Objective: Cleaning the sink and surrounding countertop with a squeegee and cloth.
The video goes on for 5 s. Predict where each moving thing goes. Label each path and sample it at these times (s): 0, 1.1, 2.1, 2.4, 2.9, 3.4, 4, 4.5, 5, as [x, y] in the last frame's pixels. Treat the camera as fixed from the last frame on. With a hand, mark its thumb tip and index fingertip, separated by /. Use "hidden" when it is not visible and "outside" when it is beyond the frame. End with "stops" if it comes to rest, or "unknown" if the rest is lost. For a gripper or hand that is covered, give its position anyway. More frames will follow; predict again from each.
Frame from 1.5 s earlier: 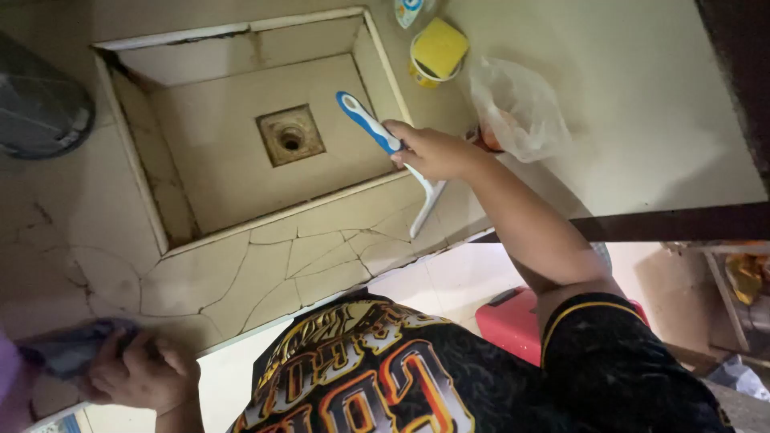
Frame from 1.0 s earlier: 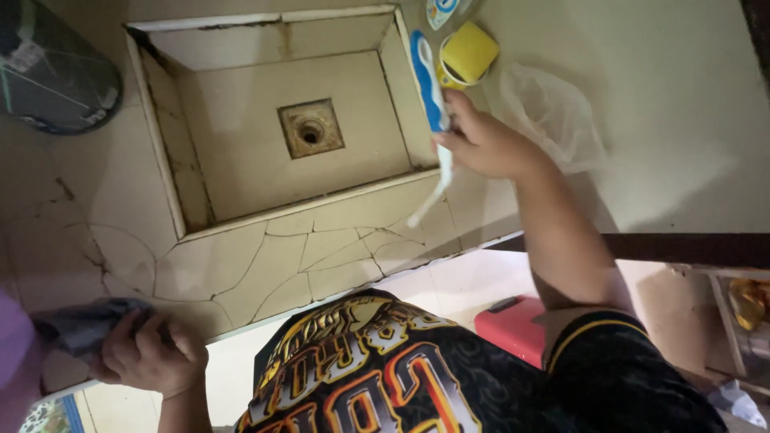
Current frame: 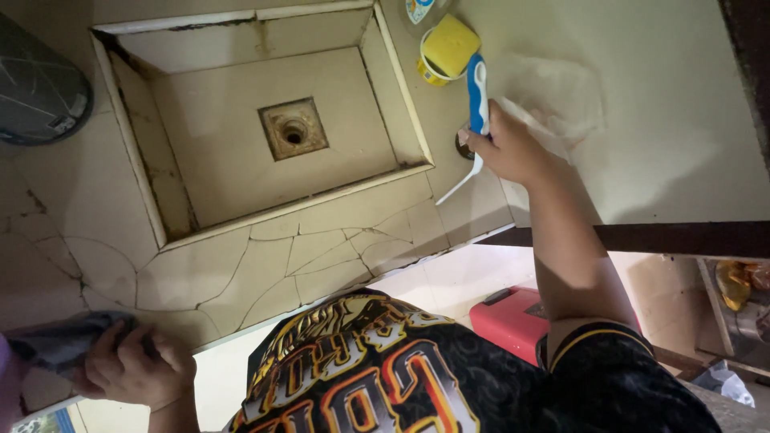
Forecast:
blue and white squeegee: [479, 132] [480, 159] [358, 159] [476, 156] [462, 159] [413, 147] [385, 144] [374, 205] [339, 138]
gray cloth: [66, 343] [68, 342] [72, 337] [71, 342] [61, 341] [60, 344] [60, 353] [66, 348] [53, 357]
clear plastic bag: [547, 102] [507, 63] stops
dark red can: [467, 142] [464, 101] stops
right hand: [462, 139]/[481, 127] [481, 179]/[478, 163] [356, 172]/[361, 162] [459, 152]/[475, 154] [461, 164]/[462, 153] [415, 154]/[416, 135] [383, 156]/[388, 142] [366, 214]/[380, 198] [314, 138]/[334, 120]

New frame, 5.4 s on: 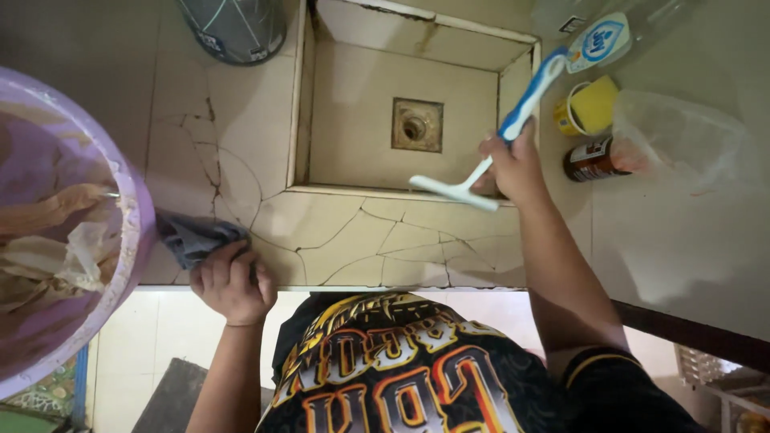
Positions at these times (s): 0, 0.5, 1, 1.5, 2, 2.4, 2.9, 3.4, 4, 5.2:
blue and white squeegee: [503, 140] [435, 133] [342, 94] [295, 131] [338, 110] [422, 110] [538, 214] [548, 228] [552, 233] [561, 200]
gray cloth: [199, 238] [204, 242] [207, 245] [208, 246] [203, 243] [196, 244] [256, 249] stops
gray thermos flask: [235, 26] [235, 26] [235, 26] [235, 26] [235, 26] [235, 26] [235, 26] outside outside hidden
left hand: [261, 261]/[255, 255] [249, 256]/[245, 250] [215, 269]/[214, 265] [226, 265]/[225, 263] [223, 263]/[221, 258] [225, 264]/[218, 257] [279, 19]/outside outside outside unknown
right hand: [485, 142]/[494, 129] [431, 112]/[434, 112] [347, 86]/[351, 81] [288, 117]/[302, 105] [341, 93]/[346, 94] [416, 103]/[433, 93] [525, 203]/[534, 190] [538, 221]/[545, 214] [539, 228]/[547, 225] [551, 192]/[558, 187]

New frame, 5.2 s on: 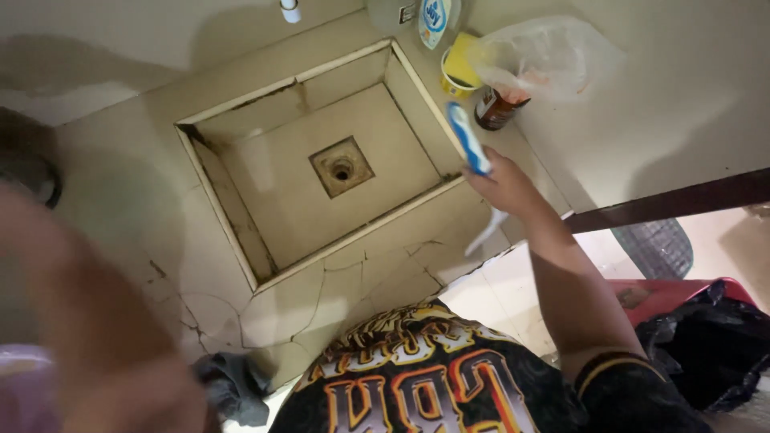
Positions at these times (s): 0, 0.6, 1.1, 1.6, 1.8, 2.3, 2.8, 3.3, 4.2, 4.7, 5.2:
blue and white squeegee: [484, 174] [479, 125] [417, 128] [358, 156] [313, 213] [339, 184] [444, 140] [390, 117] [306, 155] [287, 130] [335, 115]
gray cloth: [233, 385] [226, 363] [206, 355] [211, 358] [208, 359] [205, 360] [202, 360] [219, 354] [231, 356] stops
right hand: [470, 173]/[474, 165] [459, 134]/[463, 122] [399, 116]/[406, 123] [338, 147]/[344, 148] [294, 197]/[299, 191] [322, 176]/[325, 171] [423, 133]/[427, 123] [384, 117]/[386, 106] [301, 141]/[304, 137] [283, 125]/[296, 117] [326, 113]/[333, 110]

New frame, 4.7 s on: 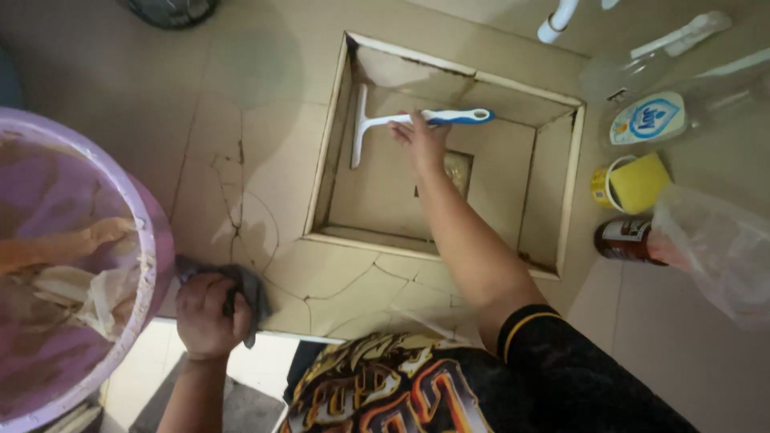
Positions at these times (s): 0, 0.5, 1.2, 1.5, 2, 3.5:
blue and white squeegee: [411, 118] [462, 139] [390, 176] [419, 154] [474, 153] [493, 138]
right hand: [412, 113]/[426, 113] [458, 132]/[465, 133] [381, 166]/[390, 167] [405, 156]/[419, 148] [464, 156]/[470, 145] [485, 150]/[493, 115]

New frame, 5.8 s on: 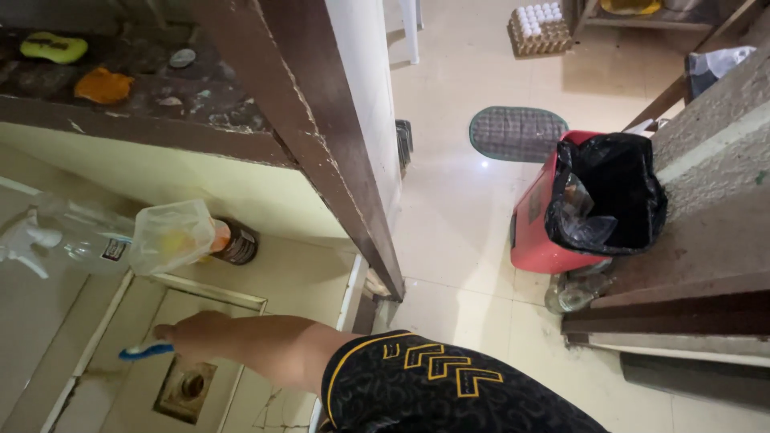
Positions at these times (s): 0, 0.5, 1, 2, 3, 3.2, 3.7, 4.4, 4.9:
blue and white squeegee: [154, 349] [148, 341] [90, 301] [142, 338] [133, 311] [120, 329] [115, 355] [106, 372] [59, 382]
right hand: [189, 358]/[155, 339] [181, 351]/[162, 332] [109, 293]/[87, 291] [149, 336]/[135, 342] [143, 324]/[130, 319] [128, 335]/[101, 336] [133, 359]/[111, 369] [114, 374]/[92, 379] [74, 391]/[59, 388]

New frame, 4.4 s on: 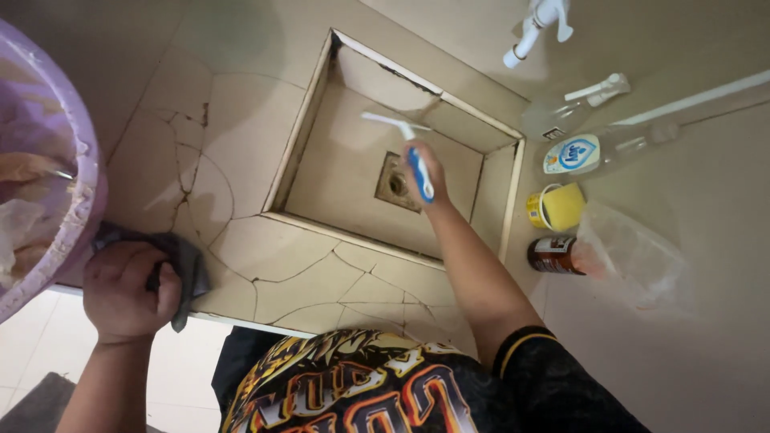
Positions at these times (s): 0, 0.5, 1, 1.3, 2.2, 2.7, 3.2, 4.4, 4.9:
blue and white squeegee: [415, 154] [430, 132] [382, 136] [409, 155] [380, 192] [368, 114] [379, 120] [454, 180] [483, 166]
gray cloth: [166, 259] [166, 257] [163, 260] [163, 257] [163, 253] [161, 253] [157, 253] [179, 272] [179, 272]
right hand: [410, 158]/[411, 144] [420, 144]/[420, 129] [380, 145]/[382, 128] [415, 168]/[420, 148] [422, 216]/[424, 194] [394, 133]/[386, 107] [414, 133]/[404, 112] [469, 194]/[476, 188] [489, 182]/[494, 186]

